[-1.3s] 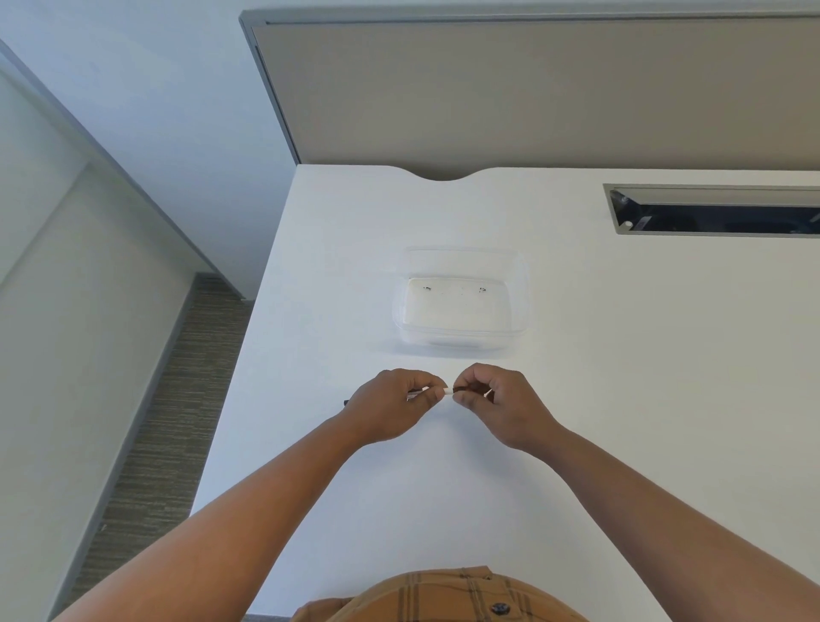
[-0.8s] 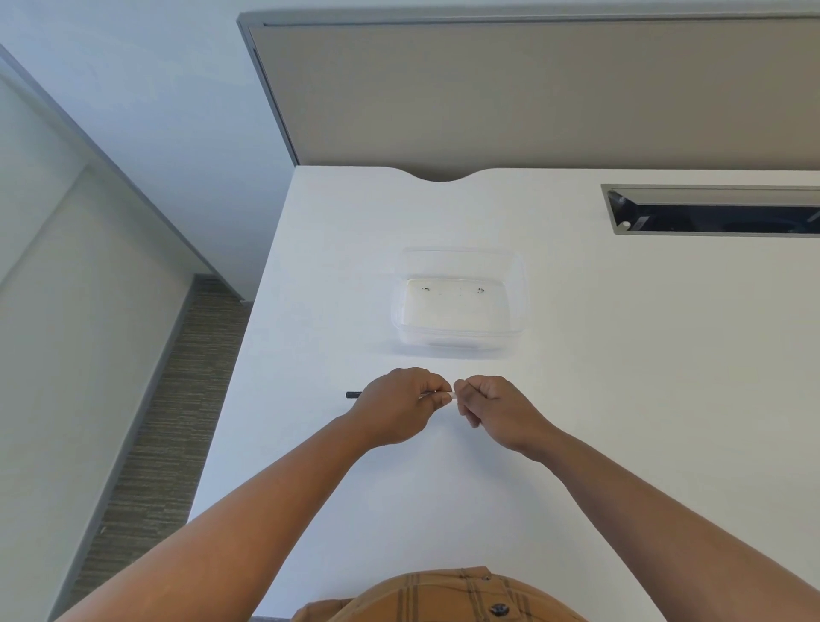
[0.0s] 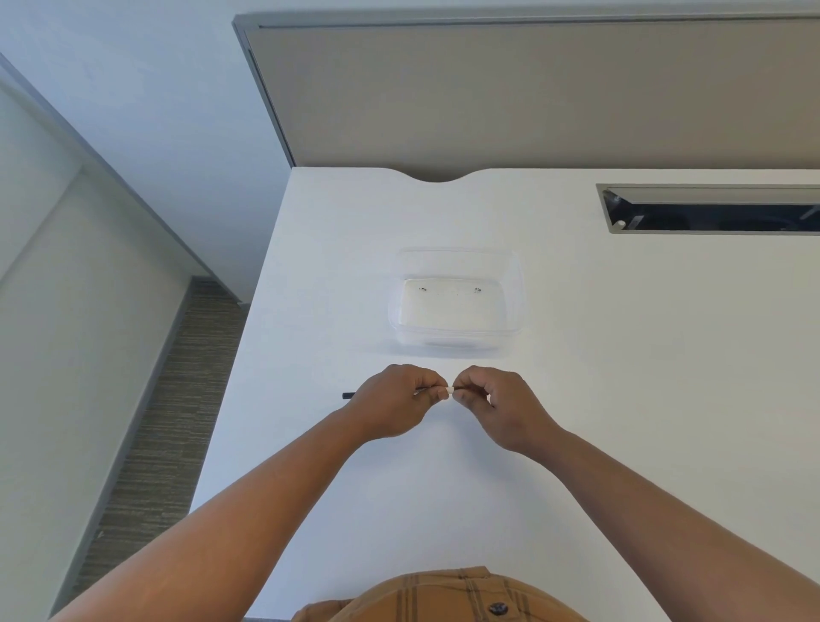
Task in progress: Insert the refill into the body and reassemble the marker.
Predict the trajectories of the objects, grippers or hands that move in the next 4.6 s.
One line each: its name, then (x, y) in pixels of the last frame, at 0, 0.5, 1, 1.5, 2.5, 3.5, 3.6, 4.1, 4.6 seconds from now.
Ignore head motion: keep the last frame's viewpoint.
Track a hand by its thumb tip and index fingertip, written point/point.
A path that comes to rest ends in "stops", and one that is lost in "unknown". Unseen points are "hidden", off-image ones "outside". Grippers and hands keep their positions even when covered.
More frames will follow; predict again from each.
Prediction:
white marker with black cap: (401, 392) (403, 393) (403, 392) (403, 387) (414, 394) (443, 387) (443, 389) (443, 396) (442, 388)
left hand: (443, 386)/(443, 401) (446, 386)/(441, 402) (445, 386)/(446, 400) (446, 382)/(436, 400) (454, 397)/(450, 408) (397, 393)/(409, 392) (398, 393)/(410, 392) (398, 393)/(409, 395) (396, 385)/(410, 382)
right hand: (459, 391)/(460, 402) (462, 387)/(462, 399) (463, 387)/(463, 399) (462, 385)/(460, 398) (468, 402)/(475, 417) (494, 389)/(493, 387) (495, 393)/(493, 391) (497, 397)/(492, 400) (500, 392)/(493, 387)

